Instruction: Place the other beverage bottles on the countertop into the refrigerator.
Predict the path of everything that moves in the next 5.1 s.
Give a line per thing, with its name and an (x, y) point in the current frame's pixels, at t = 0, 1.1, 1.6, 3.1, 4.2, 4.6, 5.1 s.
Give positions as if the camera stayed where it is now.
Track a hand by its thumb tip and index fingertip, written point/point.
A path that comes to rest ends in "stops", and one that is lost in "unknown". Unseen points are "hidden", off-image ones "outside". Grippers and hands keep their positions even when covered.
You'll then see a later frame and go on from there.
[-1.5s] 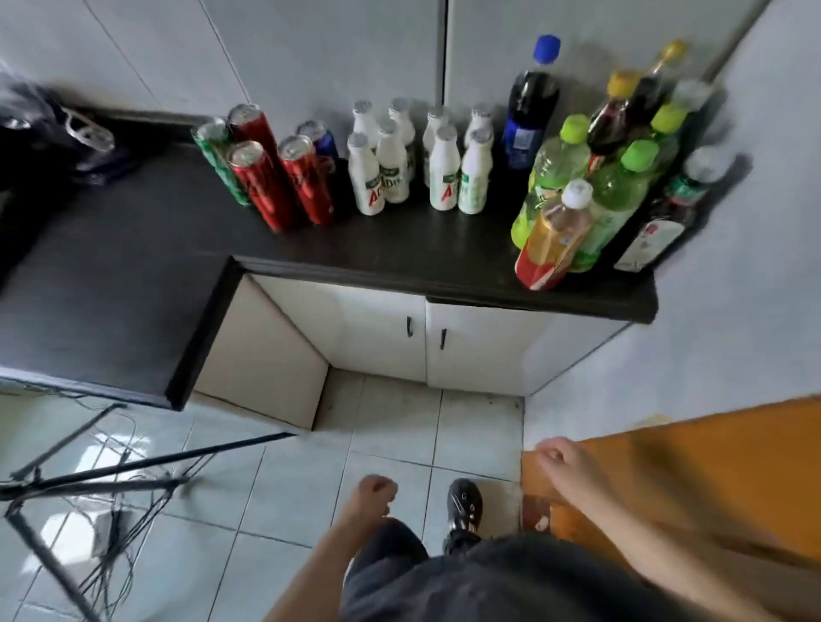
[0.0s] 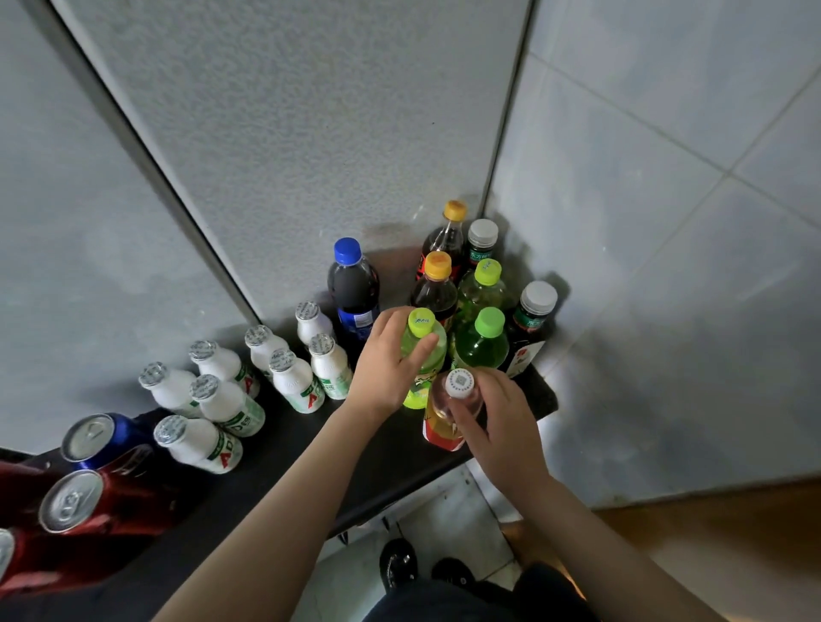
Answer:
lime-green iced tea bottle: (421, 359) (314, 542) outside hidden hidden hidden hidden
amber iced tea bottle with white cap: (450, 410) (435, 460) outside hidden hidden hidden hidden
left hand: (433, 334)/(422, 313) (247, 503)/(260, 489) outside unknown
right hand: (451, 398)/(461, 372) (441, 426)/(440, 413) outside unknown

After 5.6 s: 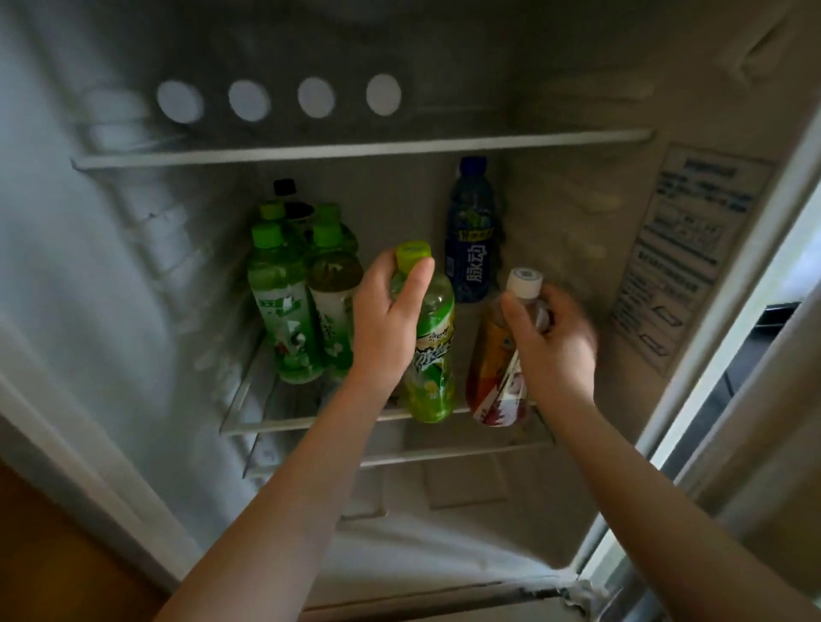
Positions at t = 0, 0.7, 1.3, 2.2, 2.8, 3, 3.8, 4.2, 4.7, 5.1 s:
lime-green iced tea bottle: (428, 337) (439, 313) (451, 261) (443, 292) hidden hidden hidden hidden hidden hidden
amber iced tea bottle with white cap: (505, 354) (502, 330) (495, 277) (480, 299) hidden hidden hidden hidden hidden hidden
left hand: (427, 260)/(431, 267) (458, 376)/(438, 322) (464, 316)/(443, 284) (468, 485)/(475, 466) outside outside unknown
right hand: (509, 293)/(514, 289) (483, 374)/(509, 335) (485, 319)/(514, 294) (536, 536)/(532, 500) unknown

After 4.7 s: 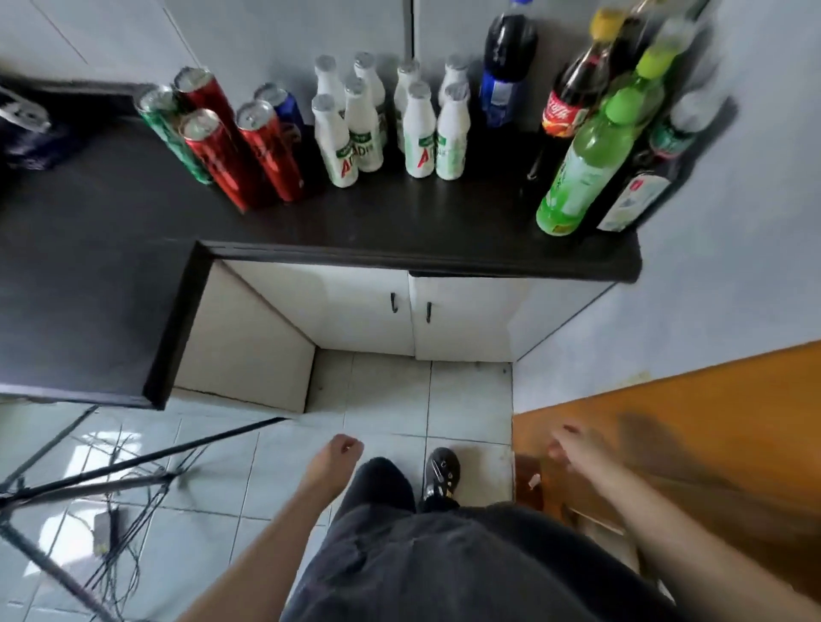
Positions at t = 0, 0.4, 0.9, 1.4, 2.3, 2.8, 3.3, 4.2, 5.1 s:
green tea bottle with green cap: (588, 167) (588, 167) (588, 167) (586, 169) (520, 155) (438, 198) (344, 407) outside hidden
dark tea bottle with white label and gray cap: (652, 169) (652, 169) (652, 169) (653, 172) (621, 193) (539, 187) (415, 307) outside hidden
left hand: (357, 446)/(358, 457) (446, 256)/(458, 262) (617, 95)/(616, 83) (624, 124)/(620, 102) (532, 80)/(535, 82) (418, 112)/(426, 125) (271, 372)/(286, 369) outside unknown
right hand: (549, 429)/(543, 436) (570, 318)/(567, 312) (697, 130)/(716, 110) (685, 131)/(708, 98) (613, 131)/(636, 130) (552, 113)/(560, 110) (386, 267)/(385, 256) outside unknown

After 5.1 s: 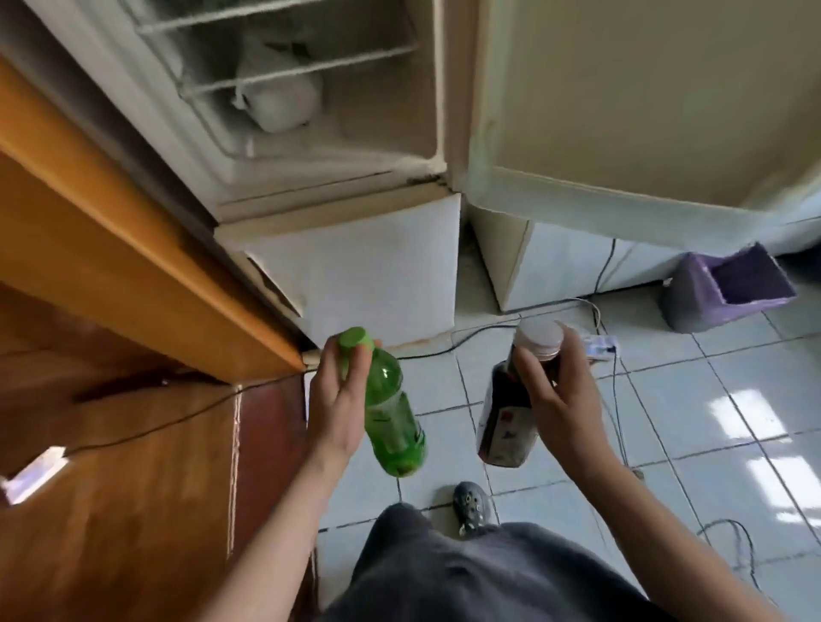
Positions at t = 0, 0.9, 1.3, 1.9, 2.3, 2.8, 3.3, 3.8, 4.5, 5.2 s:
green tea bottle with green cap: (386, 408) (230, 55) outside outside outside outside outside outside hidden hidden
dark tea bottle with white label and gray cap: (516, 400) outside outside outside outside outside outside outside hidden hidden
left hand: (366, 343)/(375, 338) outside outside outside outside outside outside (386, 184)/(397, 173) (394, 393)/(384, 388) outside
right hand: (517, 359)/(524, 346) outside outside outside outside outside outside (436, 234)/(429, 220) (339, 616)/(340, 613) outside

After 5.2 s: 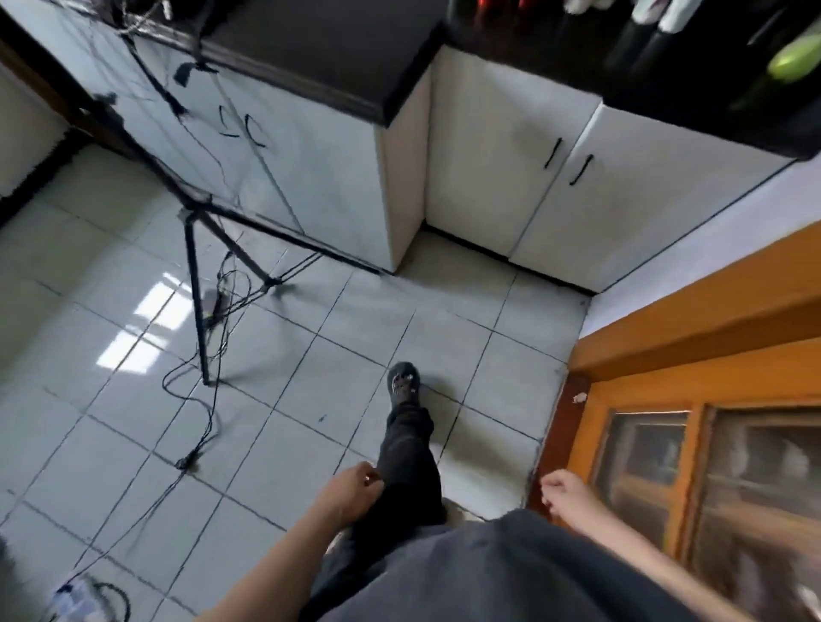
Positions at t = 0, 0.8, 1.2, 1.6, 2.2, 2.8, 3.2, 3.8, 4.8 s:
Coca-Cola bottle with yellow cap: hidden outside outside outside outside outside outside (609, 76) (347, 500)
lime-green iced tea bottle: (797, 54) (797, 54) (797, 54) (797, 54) outside outside (790, 48) (683, 69) (373, 315)
left hand: (381, 484)/(376, 479) (508, 196)/(510, 195) (651, 110)/(656, 116) outside outside outside outside outside (235, 580)/(244, 540)
right hand: (546, 491)/(540, 489) (646, 300)/(636, 301) outside outside outside outside outside outside (352, 275)/(337, 279)

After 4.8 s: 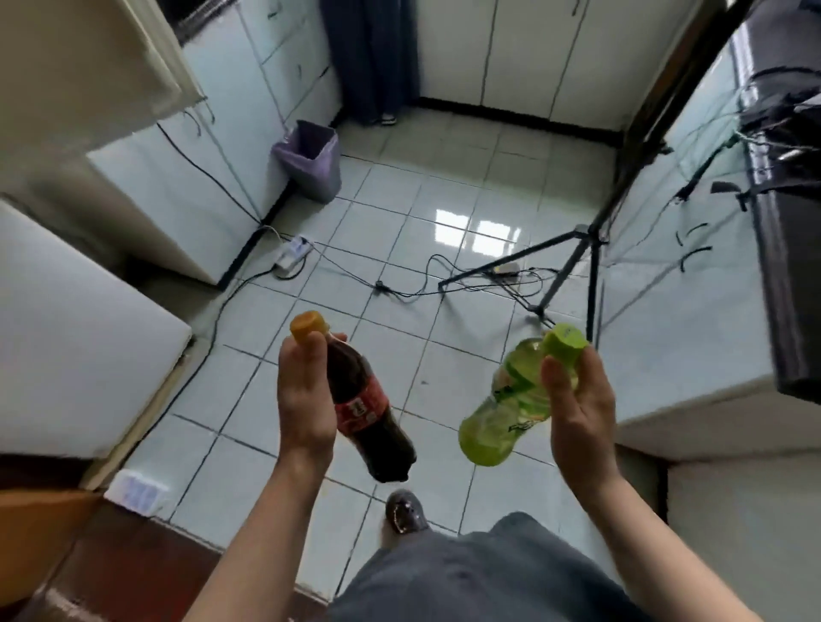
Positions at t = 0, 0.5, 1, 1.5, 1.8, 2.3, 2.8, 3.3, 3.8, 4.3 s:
Coca-Cola bottle with yellow cap: (361, 401) (92, 411) outside outside outside outside outside outside outside outside
lime-green iced tea bottle: (517, 395) (187, 311) outside outside outside outside outside outside outside outside
left hand: (313, 330)/(333, 331) outside/(24, 370) outside outside outside outside outside outside outside outside
right hand: (546, 356)/(538, 345) (159, 272)/(145, 245) outside outside outside outside outside outside outside outside

